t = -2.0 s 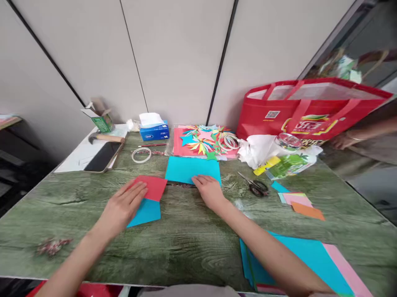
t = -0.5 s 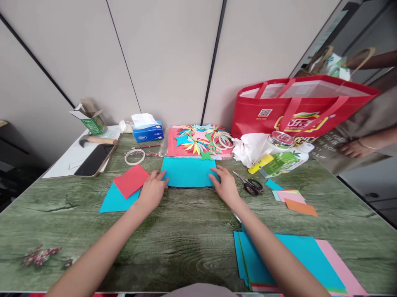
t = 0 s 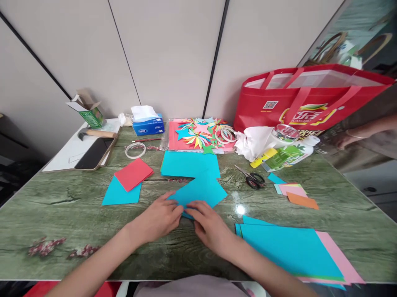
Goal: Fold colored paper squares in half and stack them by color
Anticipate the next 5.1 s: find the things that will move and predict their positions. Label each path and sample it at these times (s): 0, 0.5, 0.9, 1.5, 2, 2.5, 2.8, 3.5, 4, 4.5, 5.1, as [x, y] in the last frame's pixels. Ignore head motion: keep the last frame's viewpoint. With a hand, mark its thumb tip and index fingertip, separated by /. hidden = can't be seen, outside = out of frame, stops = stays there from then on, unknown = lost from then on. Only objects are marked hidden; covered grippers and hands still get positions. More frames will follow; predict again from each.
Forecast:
blue paper sheet: [197, 196] [188, 212] [192, 206] [193, 201] [191, 204] [191, 207] [192, 208] [191, 205] stops
left hand: [180, 216]/[179, 219] [182, 219]/[189, 206] [183, 208]/[187, 189] [190, 224]/[199, 207] [195, 225]/[201, 207] [192, 225]/[195, 211] [188, 221]/[192, 208] [186, 218]/[191, 206] stops

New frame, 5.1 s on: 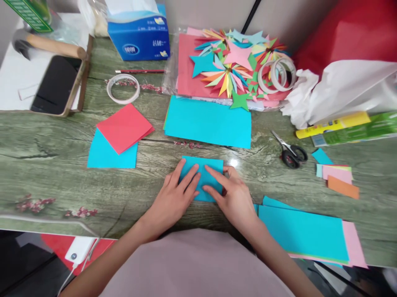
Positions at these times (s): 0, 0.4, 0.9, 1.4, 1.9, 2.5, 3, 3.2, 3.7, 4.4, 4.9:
blue paper sheet: [202, 178] [203, 169] [203, 169] [203, 169] [203, 169] [204, 169] [204, 166] stops
left hand: [195, 194]/[201, 177] [197, 182]/[204, 167] [198, 181]/[202, 166] [199, 183]/[204, 167] [199, 184]/[205, 167] [200, 184]/[204, 166] stops
right hand: [208, 185]/[206, 168] [213, 175]/[212, 161] [216, 186]/[210, 170] [214, 188]/[209, 171] [214, 187]/[209, 170] [218, 167]/[210, 153] [218, 167]/[211, 157] [219, 176]/[213, 164] [220, 175]/[214, 162] [220, 174]/[218, 153] [220, 167]/[219, 148]

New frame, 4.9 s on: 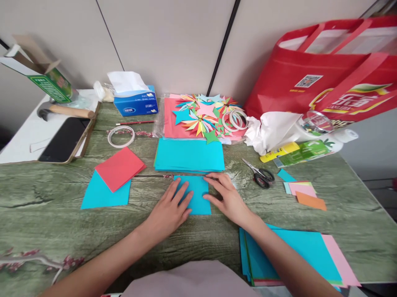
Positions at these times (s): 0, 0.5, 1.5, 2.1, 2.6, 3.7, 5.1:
blue paper sheet: [192, 196] [191, 197] [192, 217] [197, 214] [197, 216] [198, 214] [190, 199]
left hand: [190, 210]/[194, 194] [186, 212]/[193, 196] [192, 209]/[190, 192] [193, 201]/[194, 193] [194, 205]/[193, 202] [193, 201]/[191, 197] [186, 192]/[187, 190]
right hand: [206, 195]/[203, 178] [205, 187]/[205, 181] [212, 205]/[210, 191] [217, 200]/[213, 188] [216, 202]/[213, 190] [217, 201]/[214, 190] [197, 209]/[196, 194]

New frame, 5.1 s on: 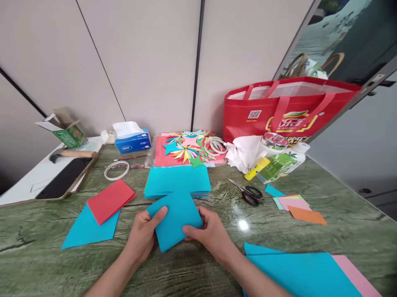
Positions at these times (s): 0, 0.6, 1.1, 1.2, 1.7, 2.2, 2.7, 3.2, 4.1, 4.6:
blue paper sheet: [176, 219] [169, 223] [155, 193] [155, 194] [200, 198] [148, 194] [178, 195] [159, 182] [162, 207] [169, 214]
left hand: [169, 209]/[173, 210] [163, 211]/[166, 211] [152, 191]/[155, 197] [153, 191]/[155, 196] [190, 190]/[187, 196] [152, 186]/[156, 185] [173, 184]/[173, 181] [164, 174]/[166, 175] [170, 210]/[171, 196] [171, 223]/[175, 213]
right hand: [182, 229]/[183, 216] [175, 238]/[176, 220] [161, 220]/[168, 209] [159, 225]/[165, 213] [198, 221]/[199, 216] [168, 208]/[179, 212] [190, 208]/[192, 202] [184, 194]/[188, 193] [190, 209]/[193, 206] [186, 219]/[190, 217]

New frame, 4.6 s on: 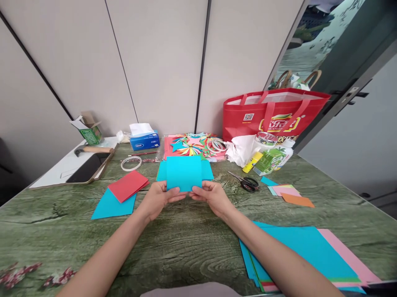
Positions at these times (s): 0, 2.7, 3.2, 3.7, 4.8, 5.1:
blue paper sheet: [184, 174] [130, 184] stops
blue paper sheet: [205, 171] [173, 158] [177, 176] [181, 174] [184, 173] [190, 181]
left hand: [183, 189]/[185, 186] [189, 189]/[190, 170] [168, 179]/[166, 173] [172, 179]/[168, 170] [180, 185]/[177, 174] [184, 190]/[186, 188]
right hand: [194, 189]/[197, 191] [199, 170]/[193, 167] [212, 223]/[193, 221] [213, 210]/[193, 214] [193, 187]/[198, 178] [194, 188]/[196, 181]

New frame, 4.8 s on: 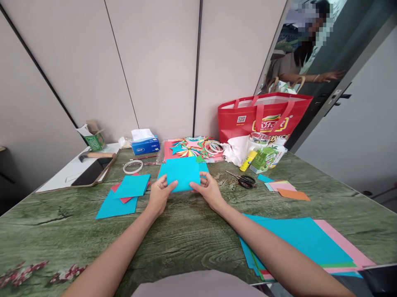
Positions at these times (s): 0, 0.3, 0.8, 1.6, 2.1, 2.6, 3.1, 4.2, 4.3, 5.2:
blue paper sheet: [184, 174] [190, 181] [192, 188] [190, 192] stops
left hand: [179, 182]/[176, 173] [184, 186]/[185, 185] [182, 184]/[181, 178] stops

